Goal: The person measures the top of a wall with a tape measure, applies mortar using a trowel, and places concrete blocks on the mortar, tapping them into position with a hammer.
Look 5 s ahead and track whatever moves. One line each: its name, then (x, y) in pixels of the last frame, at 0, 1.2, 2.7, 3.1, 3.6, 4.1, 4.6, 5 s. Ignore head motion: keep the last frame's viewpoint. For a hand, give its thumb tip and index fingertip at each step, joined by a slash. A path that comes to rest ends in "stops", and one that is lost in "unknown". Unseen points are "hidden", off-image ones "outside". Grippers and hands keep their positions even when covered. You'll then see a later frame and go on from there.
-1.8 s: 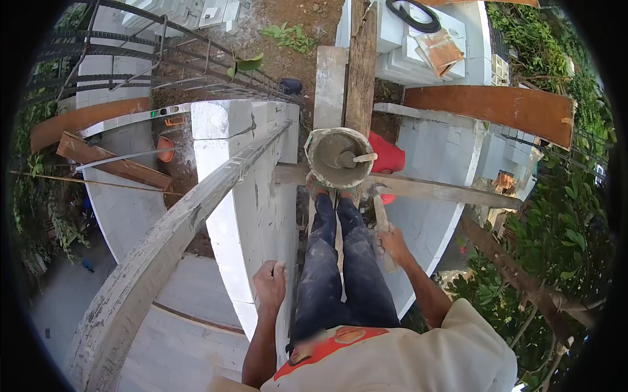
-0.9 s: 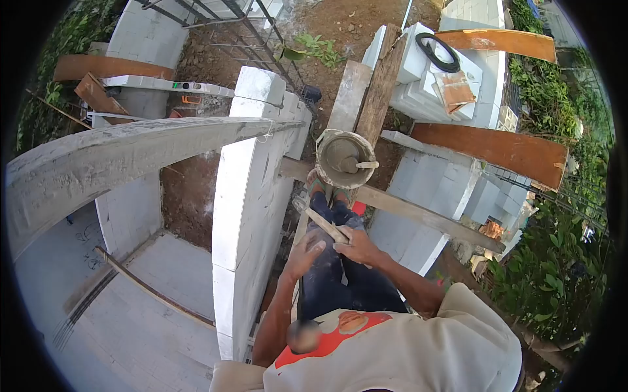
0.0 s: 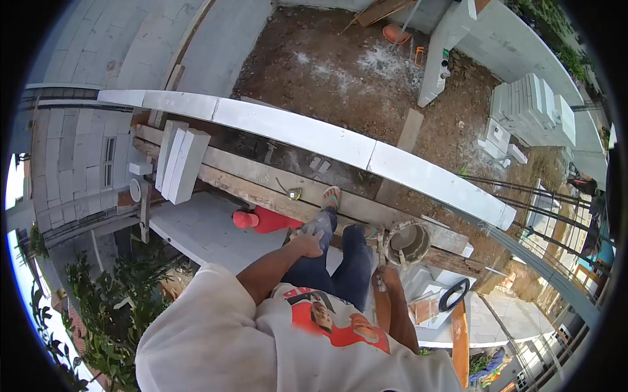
wooden-handled hammer: (381, 255) (291, 186) hidden hidden hidden hidden hidden hidden
thin guide string: hidden hidden hidden (489, 238) (483, 231) (482, 247) (481, 260) (476, 260)
left hand: (320, 252)/(322, 232) (317, 236)/(307, 232) (276, 202)/(271, 197) (377, 212)/(375, 197) (411, 240)/(406, 224) (469, 252)/(467, 240) (490, 241)/(484, 236) (490, 235)/(488, 238)
right hand: (378, 269)/(376, 272) (293, 201)/(295, 198) (389, 299)/(385, 307) (480, 246)/(478, 247) (478, 234)/(474, 233) (489, 241)/(487, 240) (483, 263)/(480, 261) (467, 282)/(463, 277)

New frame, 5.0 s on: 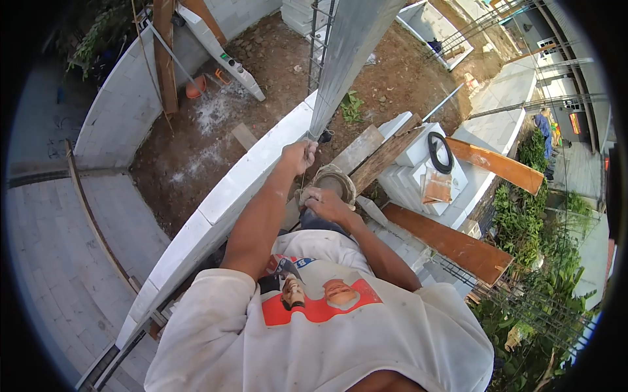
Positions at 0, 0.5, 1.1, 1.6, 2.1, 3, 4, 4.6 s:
thin guide string: (303, 177) (321, 176) (308, 82) (282, 115) (278, 205) hidden hidden hidden
left hand: (306, 141)/(312, 141) (297, 215)/(297, 217) (298, 95)/(296, 88) (265, 140)/(276, 147) (224, 235)/(230, 232) (256, 298)/(256, 297) (248, 330)/(253, 328) (255, 339)/(259, 338)
right hand: (307, 203)/(306, 202) (346, 119)/(335, 121) (315, 69)/(308, 64) (358, 82)/(365, 80) (336, 120)/(332, 122) (341, 90)/(340, 89) (183, 260)/(170, 263) (172, 285)/(168, 287)

